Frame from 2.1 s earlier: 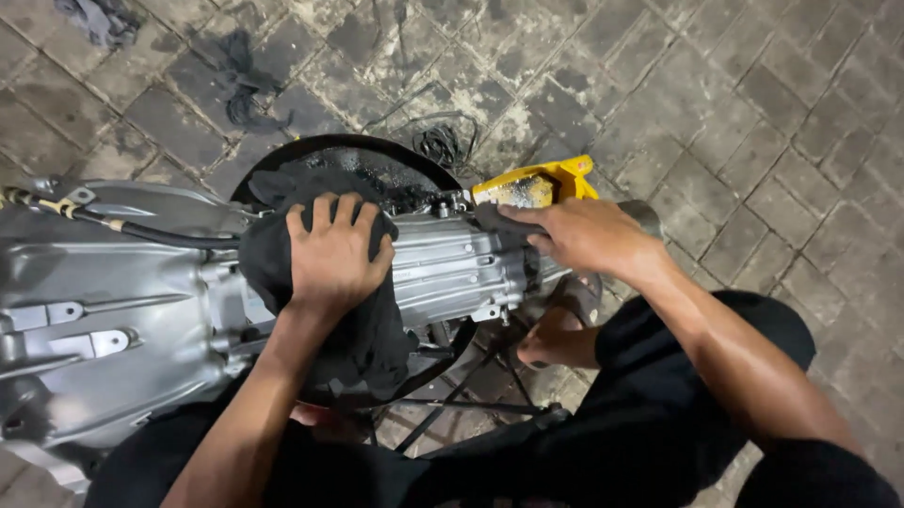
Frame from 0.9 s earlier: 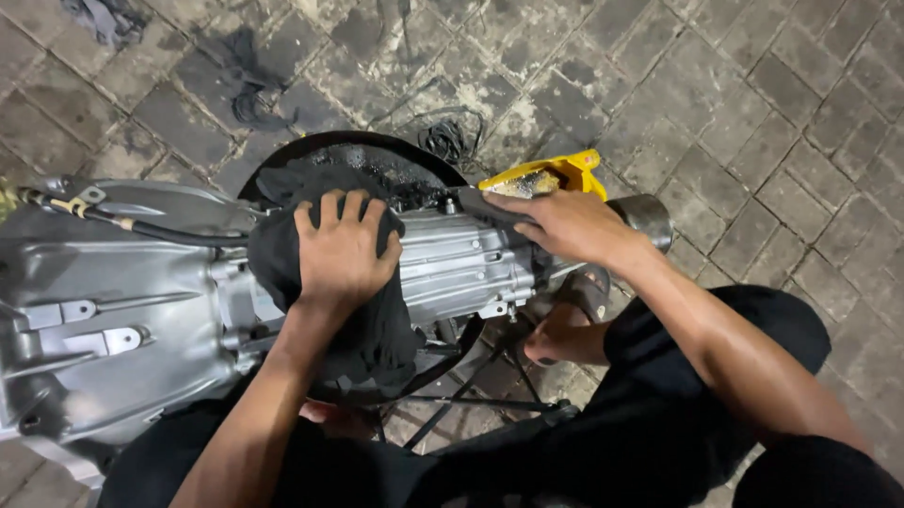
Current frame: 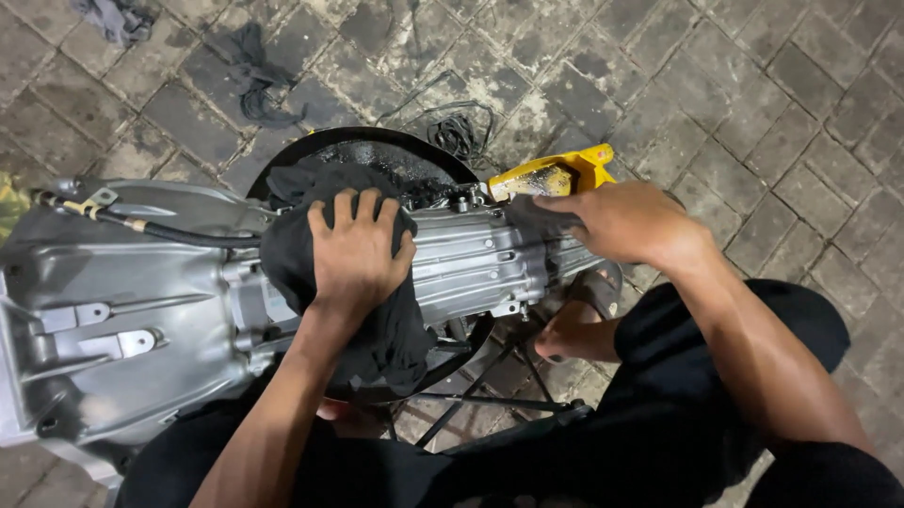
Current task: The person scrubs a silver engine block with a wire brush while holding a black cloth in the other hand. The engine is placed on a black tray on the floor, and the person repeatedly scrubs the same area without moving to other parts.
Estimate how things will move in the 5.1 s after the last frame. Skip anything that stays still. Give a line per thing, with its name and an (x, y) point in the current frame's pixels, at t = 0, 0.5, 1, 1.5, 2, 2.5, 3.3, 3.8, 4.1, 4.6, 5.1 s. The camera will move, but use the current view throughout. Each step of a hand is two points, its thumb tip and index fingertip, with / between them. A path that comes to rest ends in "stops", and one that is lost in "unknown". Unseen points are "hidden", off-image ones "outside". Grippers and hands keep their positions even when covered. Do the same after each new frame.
dark wire brush: (545, 216) (554, 228) (522, 223) (535, 218) (531, 207) (577, 157) (486, 207) (456, 207) (472, 207) (456, 209) (471, 217)
right hand: (579, 236)/(541, 216) (591, 246)/(559, 238) (542, 237)/(528, 228) (558, 243)/(541, 229) (552, 226)/(528, 210) (602, 174)/(601, 166) (512, 200)/(491, 198) (481, 214)/(467, 212) (501, 219)/(483, 213) (478, 215)/(471, 218) (494, 230)/(490, 228)

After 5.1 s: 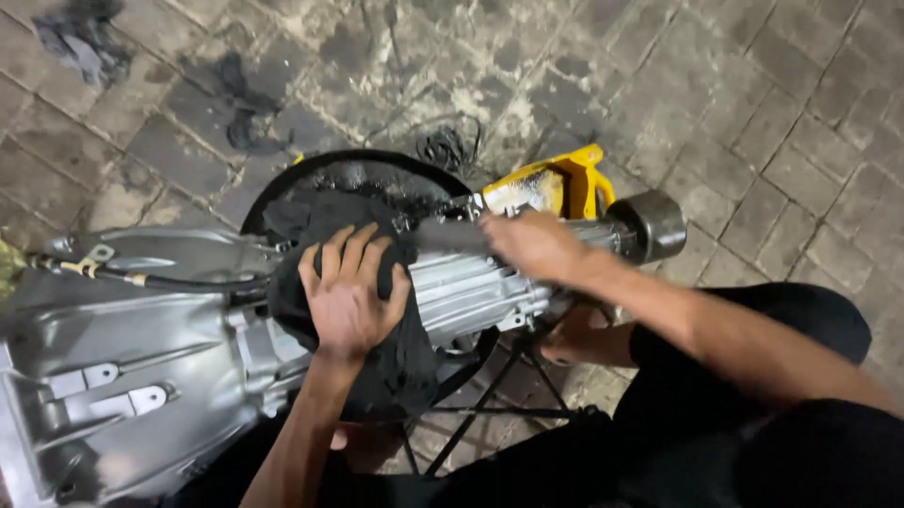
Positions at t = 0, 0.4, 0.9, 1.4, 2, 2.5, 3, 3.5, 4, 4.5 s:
dark wire brush: (469, 237) (464, 224) (485, 222) (534, 223) (524, 215) (542, 218) (492, 230) (511, 226) (505, 228) (505, 231)
right hand: (493, 249)/(488, 246) (481, 226)/(487, 232) (513, 231)/(508, 230) (557, 220)/(563, 227) (547, 221)/(524, 206) (559, 231)/(533, 207) (511, 242)/(486, 221) (530, 236)/(503, 216) (524, 238)/(501, 222) (531, 236)/(503, 215)

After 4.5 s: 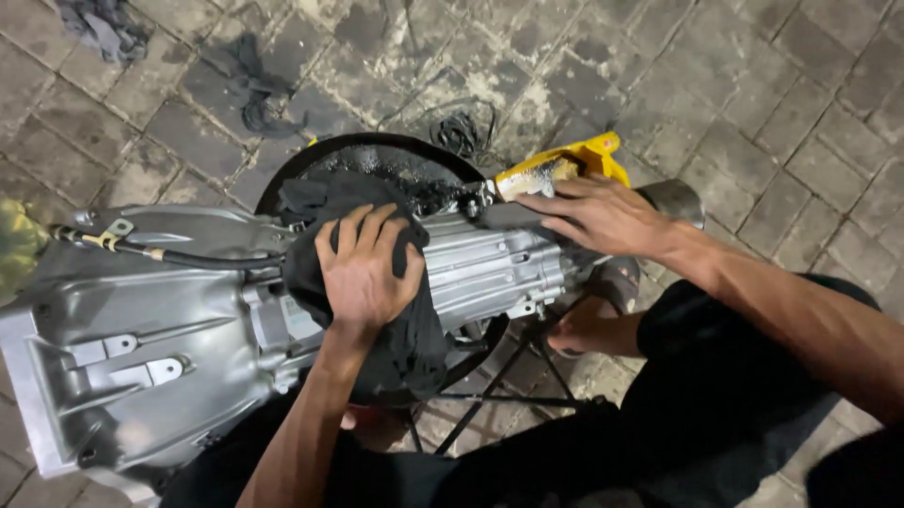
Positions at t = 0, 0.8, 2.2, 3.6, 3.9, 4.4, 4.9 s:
dark wire brush: (520, 216) (554, 209) (559, 211) (632, 163) (595, 180) (613, 158) (528, 198)
black cloth: (364, 285) (363, 285) (364, 287) (337, 302) (333, 312) (321, 300) (324, 312)
left hand: (408, 246)/(406, 227) (406, 244)/(404, 226) (407, 244)/(404, 228) (357, 249)/(337, 284) (348, 233)/(321, 279) (283, 209)/(278, 246) (299, 214)/(289, 245)
right hand: (545, 222)/(518, 199) (574, 220)/(542, 195) (578, 219)/(551, 191) (649, 147)/(620, 164) (608, 166)/(575, 166) (624, 151)/(595, 160) (536, 212)/(529, 187)

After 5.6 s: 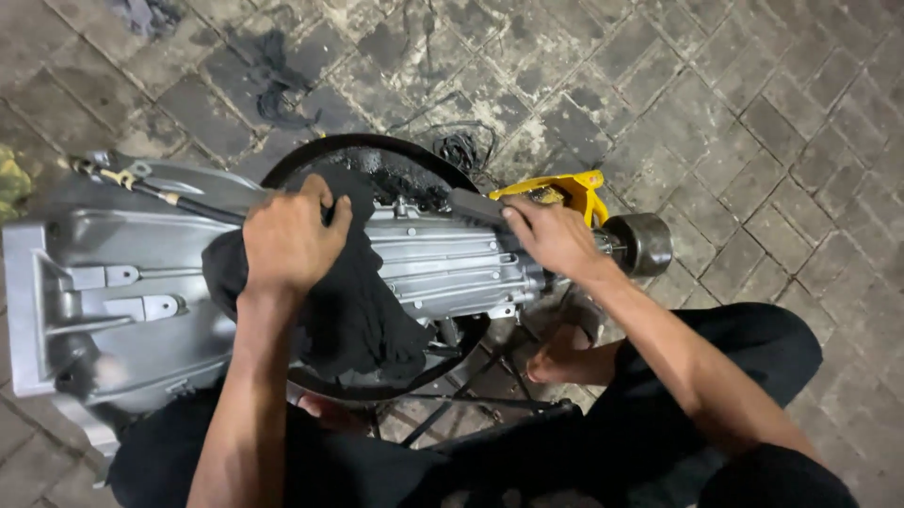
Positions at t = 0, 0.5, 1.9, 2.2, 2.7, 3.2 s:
dark wire brush: (489, 212) (520, 210) (505, 211) (543, 214) (488, 223) (545, 210)
left hand: (340, 201)/(323, 210) (343, 205)/(326, 212) (356, 206)/(335, 208) stops
right hand: (507, 219)/(503, 215) (537, 204)/(533, 203) (524, 213)/(524, 210) (561, 208)/(560, 206) (505, 216)/(518, 218) (569, 210)/(561, 198)

